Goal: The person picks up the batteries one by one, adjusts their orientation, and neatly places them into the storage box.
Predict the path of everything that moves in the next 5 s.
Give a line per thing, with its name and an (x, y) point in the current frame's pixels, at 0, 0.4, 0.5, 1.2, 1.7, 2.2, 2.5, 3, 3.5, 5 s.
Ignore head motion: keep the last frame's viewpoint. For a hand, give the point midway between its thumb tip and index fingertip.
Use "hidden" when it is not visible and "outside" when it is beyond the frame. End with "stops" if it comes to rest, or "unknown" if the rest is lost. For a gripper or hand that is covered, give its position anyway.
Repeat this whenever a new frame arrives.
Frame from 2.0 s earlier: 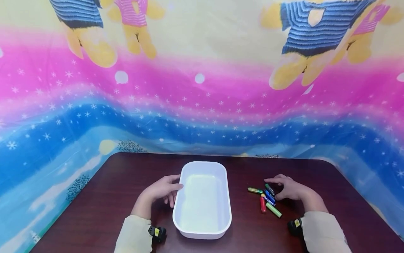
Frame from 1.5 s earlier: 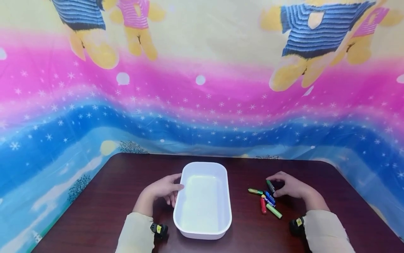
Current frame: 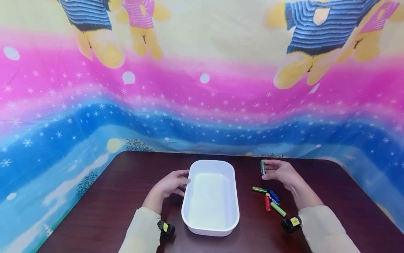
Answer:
dark green battery: (263, 168) (250, 162) (246, 161) (227, 153) (211, 153) (203, 160) (200, 169) (199, 178) stops
right hand: (264, 169) (252, 163) (249, 162) (229, 155) (213, 155) (205, 162) (201, 171) (201, 181) stops

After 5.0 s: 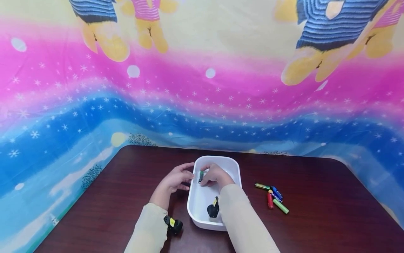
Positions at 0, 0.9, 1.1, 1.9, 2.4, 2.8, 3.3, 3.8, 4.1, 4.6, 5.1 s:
blue and black battery: (277, 193) (277, 193) (277, 193) (277, 193) (277, 193) (277, 193) (277, 193) (277, 193) (278, 193) (279, 181) (272, 170)
right hand: (203, 179) (206, 166) (209, 159) (244, 154) (263, 164) (276, 180) (281, 192) (279, 195) (279, 196) (280, 183) (273, 170)

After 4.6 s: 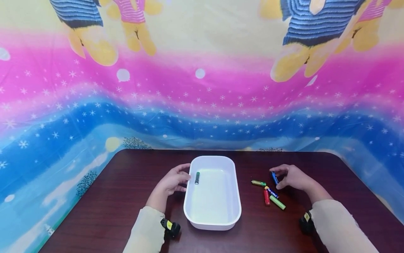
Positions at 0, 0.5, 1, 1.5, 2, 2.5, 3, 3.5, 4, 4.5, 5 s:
blue and black battery: (275, 178) (267, 167) (254, 162) (243, 159) (233, 155) (223, 152) (213, 153) (205, 160) (203, 168) (202, 176) (201, 178)
right hand: (275, 180) (268, 167) (256, 163) (245, 160) (234, 156) (225, 153) (214, 154) (206, 161) (204, 170) (204, 179) (202, 181)

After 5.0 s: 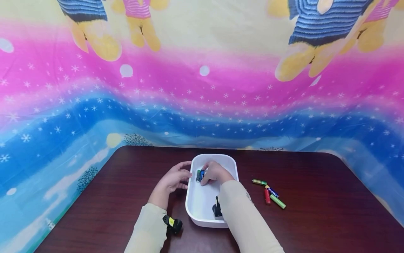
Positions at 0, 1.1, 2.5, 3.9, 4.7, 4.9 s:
right hand: (204, 179) (207, 176) (206, 171) (240, 141) (278, 179) (280, 192)

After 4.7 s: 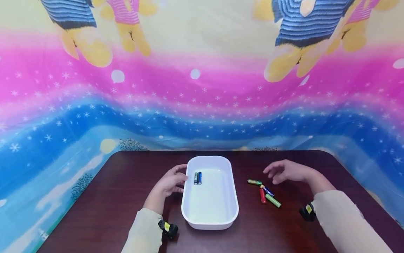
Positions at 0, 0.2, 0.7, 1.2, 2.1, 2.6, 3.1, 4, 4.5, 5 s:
white plastic storage box: (210, 193) (210, 193) (210, 193) (210, 193) (210, 193) (210, 193) (210, 193) (214, 192) (224, 192) (231, 192)
light green battery: (273, 201) (273, 201) (273, 201) (273, 201) (270, 183) (270, 176) (266, 173) (250, 161) (247, 160) (235, 155)
red battery: (263, 196) (263, 196) (263, 196) (259, 196) (246, 196) (246, 196) hidden hidden hidden hidden
left hand: (189, 173) (190, 172) (190, 172) (189, 173) (189, 173) (189, 173) (190, 173) (193, 172) (201, 171) (208, 172)
right hand: (271, 178) (274, 191) (275, 201) (275, 203) (272, 185) (271, 178) (267, 175) (252, 162) (248, 160) (236, 158)

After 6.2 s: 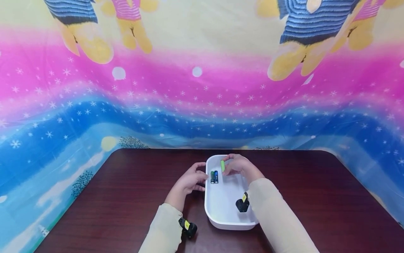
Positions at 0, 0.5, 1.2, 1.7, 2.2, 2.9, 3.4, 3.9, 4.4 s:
white plastic storage box: (232, 191) (232, 191) (232, 191) (232, 191) (232, 191) (225, 192) stops
light green battery: (223, 166) (221, 170) (220, 176) (220, 176) (220, 177) (214, 176) stops
left hand: (209, 171) (209, 171) (209, 171) (209, 171) (209, 172) (202, 172) stops
right hand: (225, 168) (224, 173) (223, 179) (222, 179) (223, 176) (251, 160) (260, 194) (259, 198) (260, 198)

